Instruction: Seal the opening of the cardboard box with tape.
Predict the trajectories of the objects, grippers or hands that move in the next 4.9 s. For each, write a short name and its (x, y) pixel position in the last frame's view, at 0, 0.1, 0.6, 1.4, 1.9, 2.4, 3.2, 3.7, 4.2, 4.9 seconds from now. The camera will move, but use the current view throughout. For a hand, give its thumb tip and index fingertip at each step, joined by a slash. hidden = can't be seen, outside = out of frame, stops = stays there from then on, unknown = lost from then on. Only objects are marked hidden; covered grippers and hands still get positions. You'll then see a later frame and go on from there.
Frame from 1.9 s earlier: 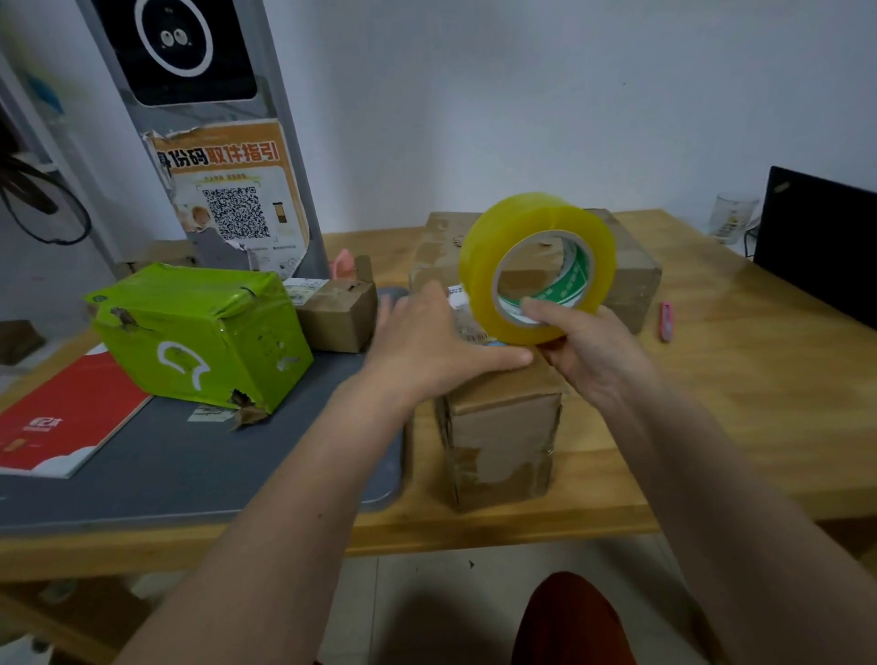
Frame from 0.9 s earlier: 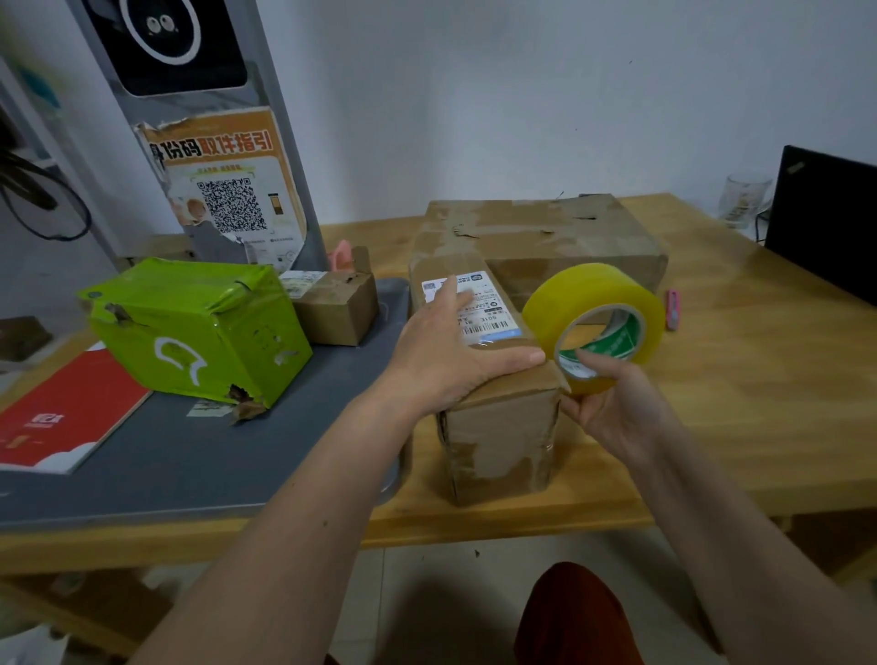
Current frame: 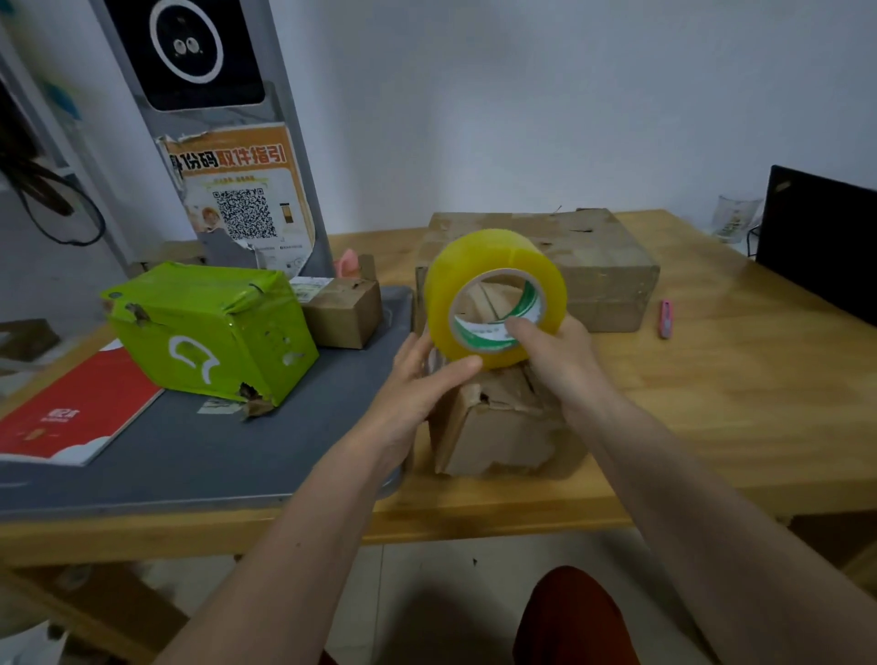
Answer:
yellow tape roll: (495, 298) (473, 311) (481, 331) (497, 326) (551, 317) (575, 313) (625, 315) (621, 363) (562, 287) (511, 264)
cardboard box with shipping label: (493, 391) (495, 398) (501, 409) (506, 407) (507, 393) (507, 393) (508, 392) (504, 392) (471, 380) (504, 371)
left hand: (491, 355)/(464, 318) (495, 380)/(463, 336) (489, 408)/(452, 356) (518, 401)/(473, 335) (528, 378)/(469, 330) (544, 383)/(484, 322) (543, 380)/(481, 323) (539, 376)/(477, 321) (445, 345)/(419, 326) (502, 337)/(475, 282)
right hand: (501, 307)/(503, 312) (480, 315)/(491, 315) (492, 335)/(494, 338) (511, 331)/(515, 332) (539, 336)/(550, 321) (576, 323)/(574, 306) (633, 319)/(627, 304) (615, 366)/(627, 363) (558, 316)/(568, 288) (521, 272)/(526, 265)

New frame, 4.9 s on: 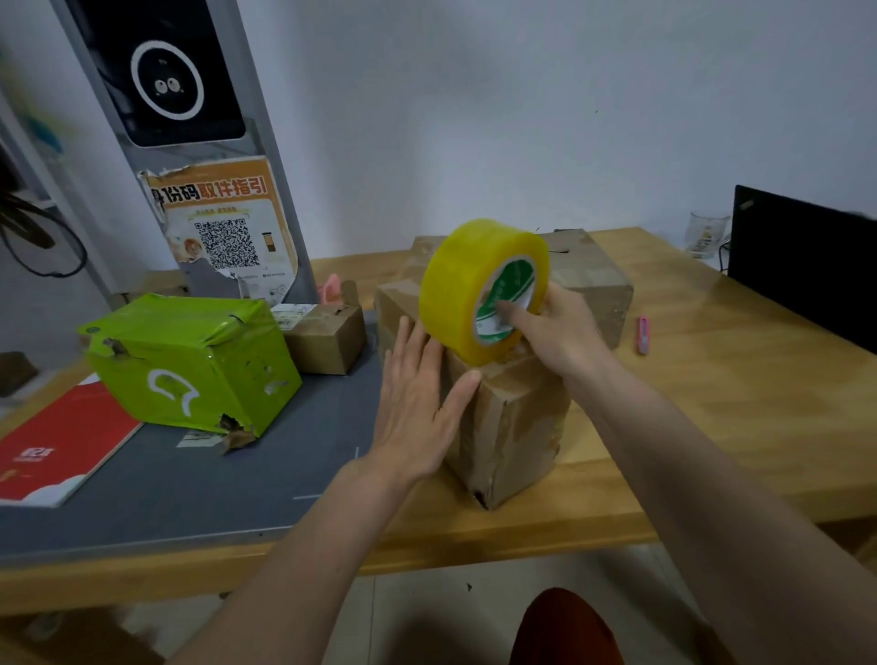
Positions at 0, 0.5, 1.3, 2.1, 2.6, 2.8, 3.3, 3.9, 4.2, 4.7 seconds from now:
yellow tape roll: (485, 291) (555, 308) (536, 282) (564, 270) stops
cardboard box with shipping label: (482, 395) (474, 411) (455, 398) (504, 389) stops
pink utility knife: (643, 335) hidden hidden (655, 323) (637, 378) (647, 367) (725, 384) (672, 377) (659, 379) (648, 357)
left hand: (476, 364)/(450, 309) (575, 399)/(495, 358) (545, 389)/(500, 320) (593, 310)/(534, 247) (591, 307)/(549, 256) (590, 308)/(552, 255) (599, 307)/(552, 251) (606, 305)/(549, 252) stops
right hand: (495, 298)/(500, 291) (537, 316)/(533, 303) (518, 283)/(524, 271) (644, 355)/(635, 345) (643, 375)/(625, 358) (641, 396)/(619, 392) (688, 351)/(667, 346) (636, 338)/(615, 361) (625, 337)/(599, 358) (638, 339)/(622, 327)

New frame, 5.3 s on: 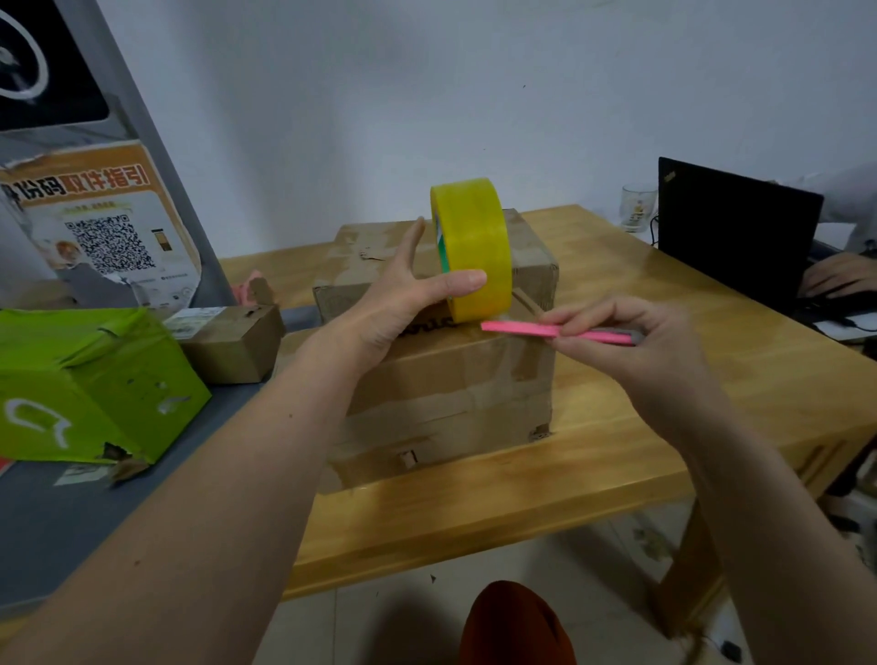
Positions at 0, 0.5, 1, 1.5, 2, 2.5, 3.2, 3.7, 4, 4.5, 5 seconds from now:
yellow tape roll: (471, 250) (471, 240) (454, 225) (455, 227) (454, 226) (453, 223) (455, 224) (448, 222) (442, 222) (439, 223) (400, 215)
pink utility knife: (559, 332) (492, 338) (496, 324) (497, 301) (495, 305) (492, 302) (490, 306) (544, 275) (577, 332) (595, 407) (595, 407)
left hand: (490, 283)/(436, 218) (494, 266)/(435, 202) (494, 258)/(415, 200) (481, 264)/(416, 209) (478, 269)/(415, 209) (483, 271)/(413, 209) (480, 270)/(414, 208) (476, 264)/(405, 209) (472, 262)/(402, 210) (469, 260)/(402, 212) (439, 234)/(371, 207)
right hand: (555, 349)/(560, 339) (519, 341)/(501, 342) (525, 331)/(513, 333) (535, 309)/(515, 295) (551, 308)/(522, 290) (539, 305)/(519, 291) (533, 302)/(513, 290) (589, 278)/(568, 266) (605, 345)/(594, 329) (483, 324)/(479, 295) (459, 320)/(465, 310)

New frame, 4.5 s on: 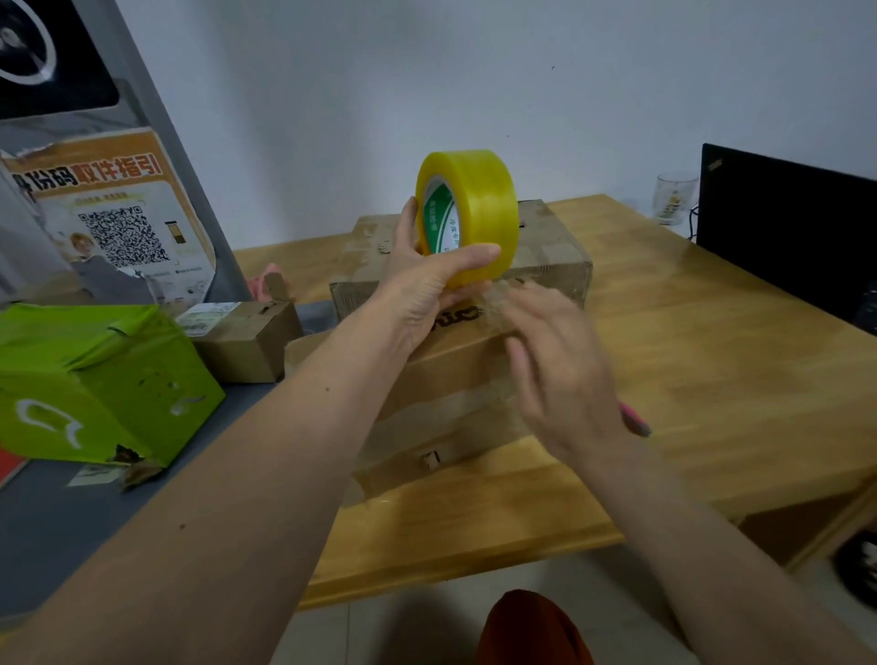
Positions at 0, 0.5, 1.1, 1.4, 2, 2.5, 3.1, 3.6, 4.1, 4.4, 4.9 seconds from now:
yellow tape roll: (467, 218) (425, 208) (273, 229) (258, 264) (242, 285) (202, 278) (265, 300) (312, 306) (306, 328) (322, 336) (328, 337)
cardboard box with shipping label: (438, 387) (437, 385) (423, 396) (431, 395) (440, 387) (432, 403) (449, 440) (465, 444) (460, 464) stops
left hand: (501, 260)/(427, 205) (468, 230)/(393, 200) (316, 259)/(245, 218) (299, 295)/(242, 247) (288, 312)/(217, 266) (240, 296)/(201, 275) (308, 338)/(241, 281) (355, 344)/(281, 291) (345, 377)/(290, 303) (357, 393)/(295, 309) (361, 392)/(297, 314)
right hand: (517, 332)/(512, 298) (489, 326)/(495, 314) (452, 300)/(468, 308) (423, 335)/(456, 290) (548, 322)/(524, 339) (519, 323)/(535, 318) (482, 325)/(494, 327) (584, 371)/(566, 364) (428, 465)/(428, 442) (427, 455)/(434, 449) (401, 462)/(444, 479)

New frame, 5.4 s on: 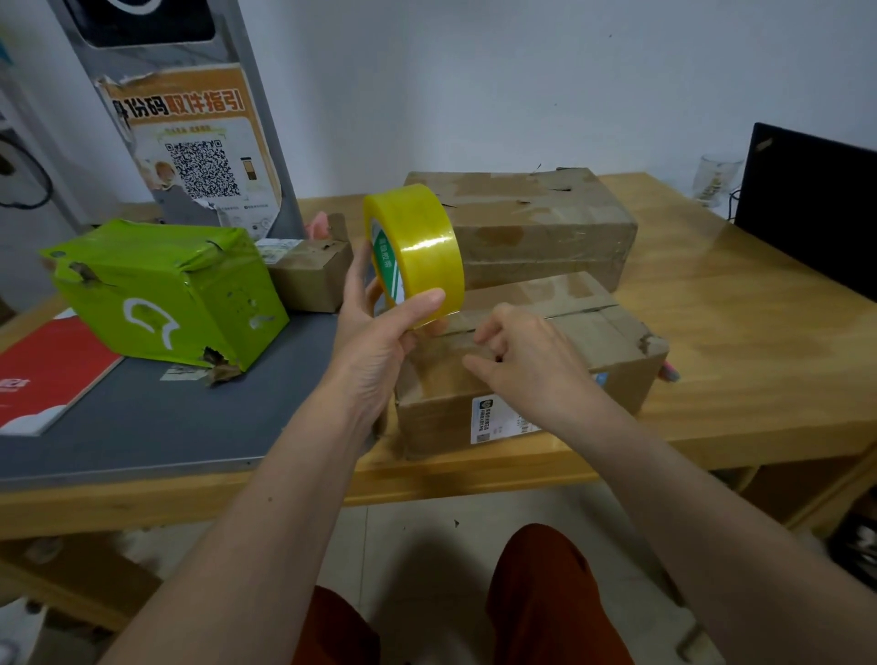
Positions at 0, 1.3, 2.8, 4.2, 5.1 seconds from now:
yellow tape roll: (414, 256) (447, 244) (544, 285) (555, 292) (562, 294)
left hand: (449, 301)/(382, 237) (480, 287)/(405, 216) (479, 326)/(482, 349) (546, 398)/(495, 328) (499, 394)/(478, 342)
right hand: (462, 354)/(472, 342) (498, 399)/(509, 359) (603, 277)/(580, 206) (597, 273)/(574, 204) (581, 278)/(577, 219)

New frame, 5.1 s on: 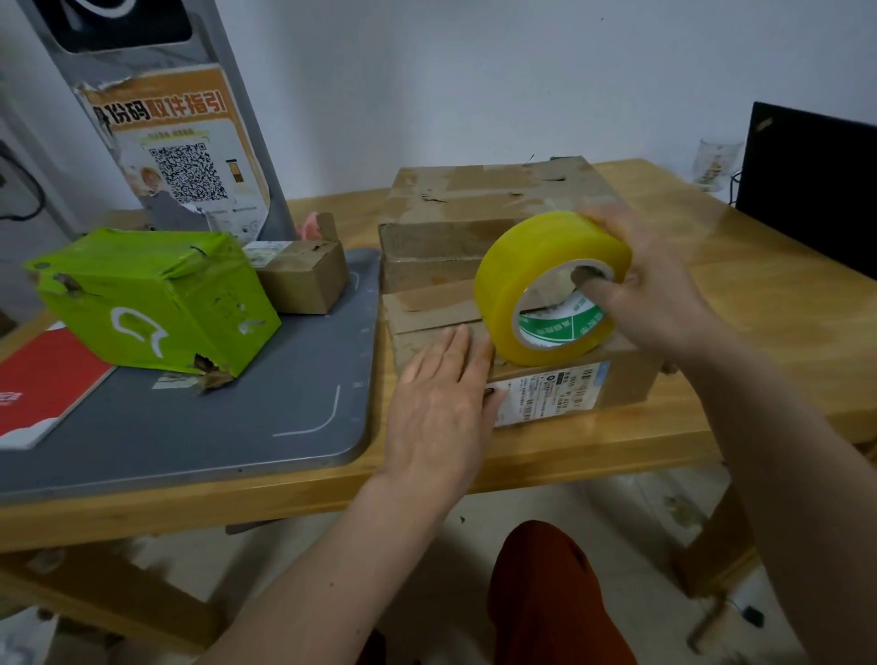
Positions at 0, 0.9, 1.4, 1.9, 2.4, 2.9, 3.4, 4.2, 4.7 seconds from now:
yellow tape roll: (552, 288) (554, 288) (610, 280) (599, 285) (632, 280) (655, 275) (737, 274) (768, 271) (733, 306)
left hand: (492, 392)/(469, 340) (525, 425)/(495, 352) (565, 401)/(527, 304) (583, 402)/(539, 308) (601, 392)/(565, 307) (603, 396)/(563, 290) (610, 393)/(556, 287) (610, 388)/(556, 285) (612, 397)/(583, 284)
right hand: (571, 271)/(565, 210) (561, 288)/(567, 269) (620, 268)/(636, 246) (609, 278)/(608, 271) (632, 290)/(648, 281) (669, 258)/(665, 258) (752, 255)/(754, 255) (794, 256)/(795, 243) (755, 290)/(756, 283)

